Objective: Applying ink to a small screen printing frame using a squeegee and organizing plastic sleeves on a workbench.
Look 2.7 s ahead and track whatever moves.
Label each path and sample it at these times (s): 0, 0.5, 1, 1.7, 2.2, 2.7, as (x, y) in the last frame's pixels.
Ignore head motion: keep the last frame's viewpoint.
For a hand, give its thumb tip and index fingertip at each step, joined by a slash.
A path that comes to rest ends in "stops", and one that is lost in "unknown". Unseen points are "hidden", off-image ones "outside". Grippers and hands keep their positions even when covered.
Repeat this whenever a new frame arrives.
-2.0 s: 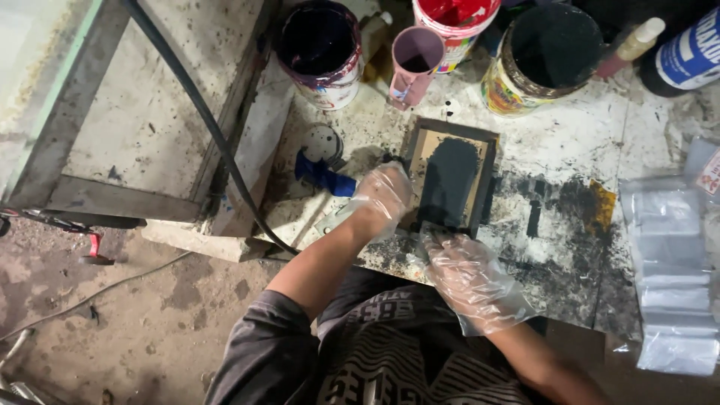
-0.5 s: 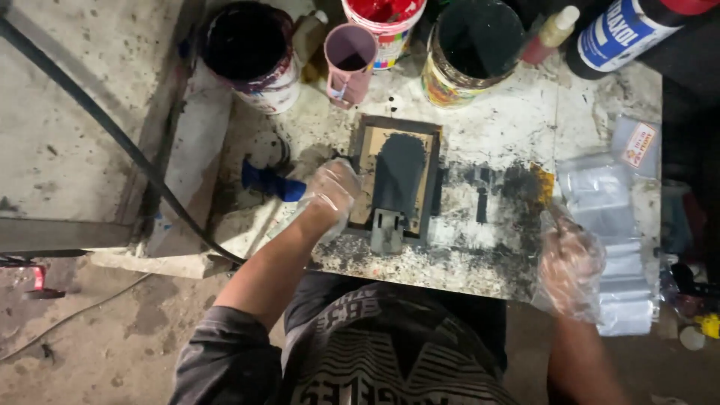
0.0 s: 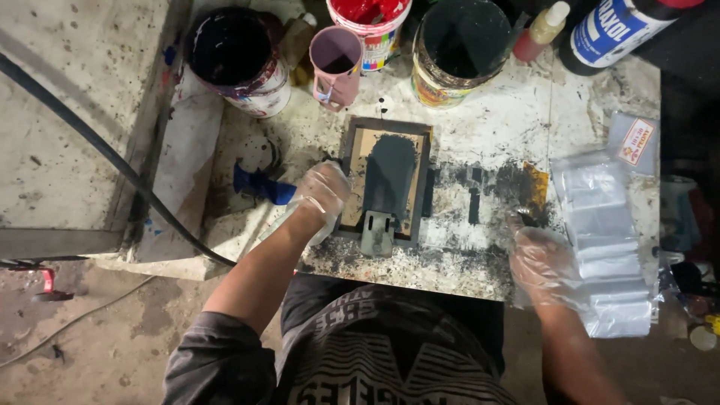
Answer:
small wooden screen printing frame: (386, 181) (389, 184) (392, 185) (382, 186) (324, 181) (297, 186)
gray squeegee: (378, 234) (378, 234) (378, 234) (370, 239) (319, 240) (295, 242)
left hand: (308, 178)/(322, 182) (324, 183)/(317, 177) (327, 179)/(316, 176) (316, 172)/(301, 170) (251, 195)/(258, 196) (235, 176)/(216, 178)
right hand: (540, 217)/(521, 221) (545, 234)/(525, 229) (545, 232)/(532, 229) (551, 233)/(535, 236) (545, 229)/(533, 234) (578, 271)/(534, 233)

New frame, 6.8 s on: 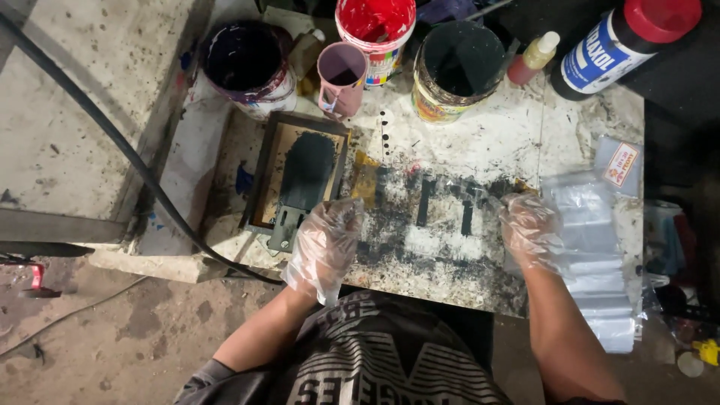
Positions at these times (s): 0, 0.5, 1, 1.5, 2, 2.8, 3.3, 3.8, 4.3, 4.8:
clear plastic sleeve with dark stripes: (430, 205) (433, 208) (440, 206) (457, 203) (516, 184) (554, 162) (548, 137) (542, 133) (542, 134) (561, 119)
left hand: (330, 214)/(339, 215) (324, 213)/(333, 214) (327, 213)/(345, 198) (358, 210)/(365, 210) (417, 199)/(402, 171) (447, 164)/(458, 163) (464, 147)/(462, 150) (476, 139)/(464, 128) (472, 138)/(467, 137) (500, 148)/(503, 111)
right hand: (545, 201)/(529, 202) (534, 220)/(530, 211) (533, 181)/(536, 182) (557, 182)/(557, 170) (658, 175)/(661, 170) (658, 155)/(660, 152) (635, 119)/(634, 122) (620, 116)/(627, 116) (687, 117)/(689, 111) (639, 70)/(651, 59)

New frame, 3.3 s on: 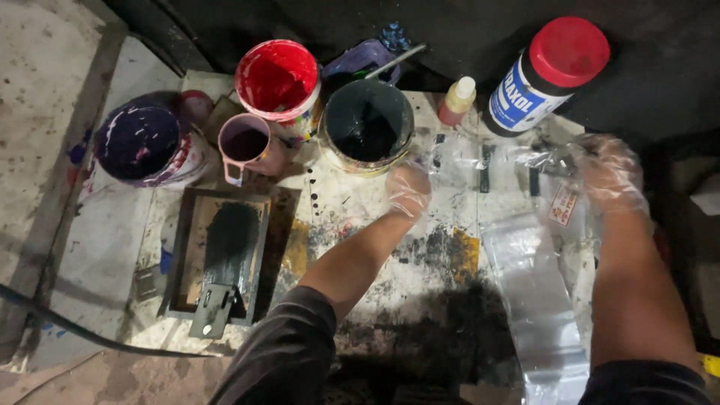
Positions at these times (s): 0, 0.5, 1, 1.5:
left hand: (414, 181)/(414, 183) (423, 174)/(411, 163) (419, 173)/(415, 171) (427, 196)/(427, 157)
right hand: (571, 147)/(573, 149) (562, 141)/(571, 139) (621, 145)/(625, 136) (542, 117)/(555, 103)

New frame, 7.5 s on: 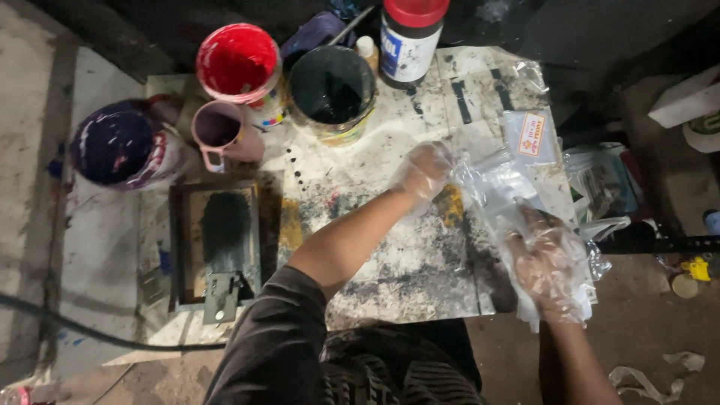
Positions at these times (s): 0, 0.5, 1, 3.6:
blank clear plastic sleeve: (493, 208) (421, 196) (367, 249) (382, 239)
left hand: (460, 173)/(456, 180) (384, 176)/(379, 168) (293, 259)/(287, 235) (265, 291)/(259, 247)
right hand: (502, 236)/(512, 214) (482, 229)/(483, 222) (448, 231)/(446, 228) (480, 200)/(485, 200)

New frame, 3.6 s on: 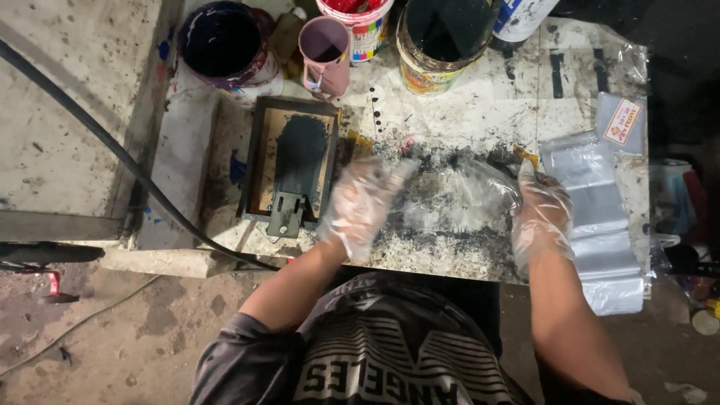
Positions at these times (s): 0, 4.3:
blank clear plastic sleeve: (459, 194) (441, 203)
left hand: (368, 204)/(379, 157) (464, 188)/(477, 188)
right hand: (548, 184)/(558, 183) (479, 187)/(484, 194)

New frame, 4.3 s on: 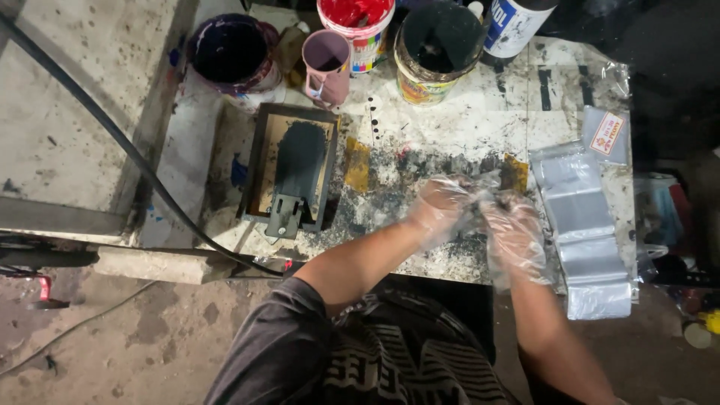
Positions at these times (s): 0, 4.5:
blank clear plastic sleeve: (433, 208) (448, 195)
left hand: (454, 192)/(466, 191) (384, 207)/(375, 169)
right hand: (470, 194)/(474, 201) (542, 207)/(538, 193)

